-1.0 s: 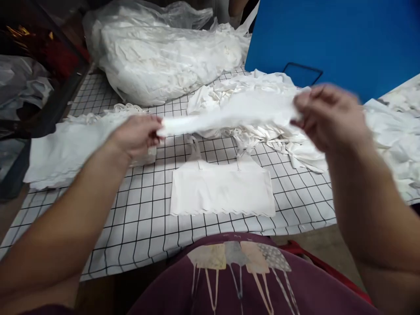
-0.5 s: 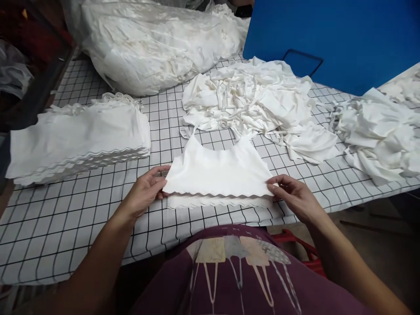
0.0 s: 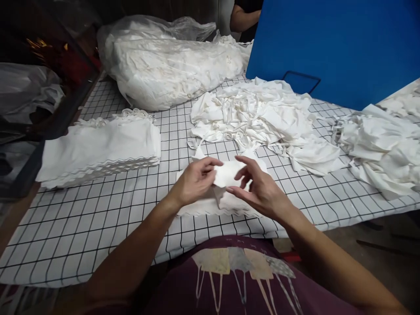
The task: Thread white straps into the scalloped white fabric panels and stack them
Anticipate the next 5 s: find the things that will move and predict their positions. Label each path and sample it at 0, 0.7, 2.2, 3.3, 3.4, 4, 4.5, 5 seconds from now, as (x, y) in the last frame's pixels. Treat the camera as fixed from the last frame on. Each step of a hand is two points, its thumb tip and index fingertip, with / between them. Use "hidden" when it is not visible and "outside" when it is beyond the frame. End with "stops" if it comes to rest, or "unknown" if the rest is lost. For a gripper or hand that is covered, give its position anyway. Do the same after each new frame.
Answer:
white scalloped camisole with straps: (226, 178) (244, 138) (225, 132) (230, 188) (228, 190) (224, 191) (224, 189) (226, 189)
left hand: (218, 170)/(220, 165) (256, 171)/(238, 141) (169, 141)/(175, 134) (181, 192)/(181, 188) (177, 193)/(178, 190) (179, 200)/(180, 197) (182, 200)/(183, 195) (192, 186)/(195, 183)
right hand: (235, 186)/(237, 163) (253, 106)/(255, 94) (287, 149)/(284, 145) unknown

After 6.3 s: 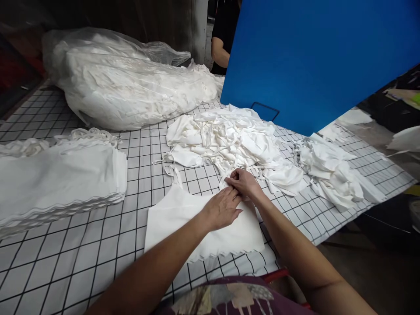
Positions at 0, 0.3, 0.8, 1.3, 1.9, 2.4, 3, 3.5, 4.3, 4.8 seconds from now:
left hand: (243, 211)/(245, 199) (243, 211)/(246, 198) (242, 210)/(243, 196) (242, 209)/(245, 192) (242, 209)/(245, 199) (242, 208)/(243, 200) (241, 208)/(247, 189) (241, 201)/(243, 175) (220, 185)/(222, 180) (228, 210)/(225, 203)
right hand: (227, 179)/(233, 180) (229, 177)/(235, 178) (265, 132)/(261, 132) (250, 214)/(247, 216) (239, 185)/(245, 188) (255, 213)/(251, 216) (314, 271)/(301, 278) (250, 200)/(244, 200) (243, 199)/(242, 203) (235, 195)/(239, 200)

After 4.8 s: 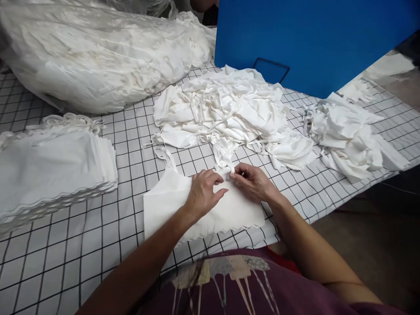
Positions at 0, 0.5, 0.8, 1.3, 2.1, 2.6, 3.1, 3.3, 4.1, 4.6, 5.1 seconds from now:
white scalloped camisole with straps: (204, 207) (205, 206) (204, 207) (204, 208) (204, 206) (210, 209) (196, 215) (193, 217) (193, 214) (196, 213) (193, 212)
left hand: (226, 190)/(223, 184) (226, 187)/(223, 188) (226, 186)/(223, 188) (224, 186)/(222, 189) (226, 187)/(222, 180) (206, 210)/(207, 192) (187, 200)/(186, 177) (187, 201)/(186, 177) (188, 200)/(186, 178) (188, 199)/(185, 179) (188, 199)/(187, 176)
right hand: (232, 175)/(237, 180) (232, 182)/(237, 186) (232, 183)/(236, 187) (230, 183)/(234, 187) (224, 174)/(229, 177) (231, 166)/(235, 169) (157, 154)/(170, 154) (150, 142)/(165, 146) (189, 195)/(190, 192) (175, 180)/(186, 180) (218, 225)/(219, 231)

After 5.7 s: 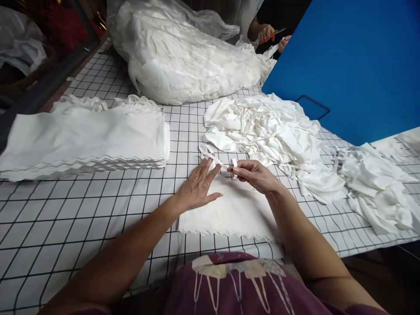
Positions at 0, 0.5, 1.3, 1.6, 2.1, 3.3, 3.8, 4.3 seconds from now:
left hand: (220, 194)/(221, 164) (211, 172)/(210, 168) (213, 176)/(215, 178) (211, 177)/(213, 180) (211, 179)/(212, 181) (217, 190)/(209, 190) stops
right hand: (234, 171)/(232, 175) (223, 167)/(228, 172) (221, 168)/(223, 167) (216, 178)/(209, 172) (216, 180)/(216, 180) (216, 185)/(216, 186) (219, 186)/(220, 188) (219, 186)/(219, 190)

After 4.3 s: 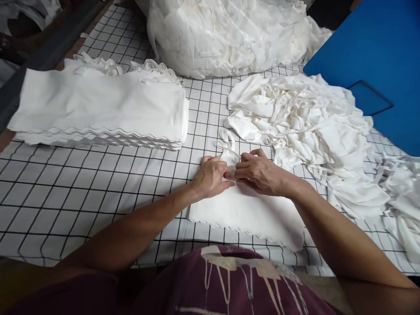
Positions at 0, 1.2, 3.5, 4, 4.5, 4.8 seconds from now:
white scalloped camisole with straps: (245, 208) (243, 207) (254, 49) (93, 96) (104, 107) (104, 102)
small stack of white scalloped camisoles: hidden hidden (251, 81) (105, 115) (116, 127) (115, 123)
left hand: (234, 184)/(227, 181) (232, 186)/(229, 168) outside outside (19, 92)/(13, 90) (32, 113)/(12, 102)
right hand: (238, 179)/(237, 183) (236, 132)/(237, 129) (352, 9)/(340, 21) (147, 71)/(149, 75) (157, 106)/(163, 108) (169, 114)/(178, 115)

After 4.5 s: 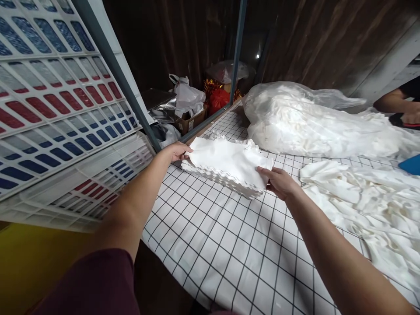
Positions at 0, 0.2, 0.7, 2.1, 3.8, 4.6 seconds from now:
white camisole with loose straps: hidden hidden hidden outside (310, 268) (347, 302)
left hand: (197, 146)/(194, 144) (194, 154)/(191, 148) (220, 147)/(215, 136) outside/(343, 298) (294, 202)/(284, 200) outside
right hand: (257, 167)/(259, 169) (260, 173)/(264, 174) (240, 161)/(250, 150) outside outside outside/(392, 289)

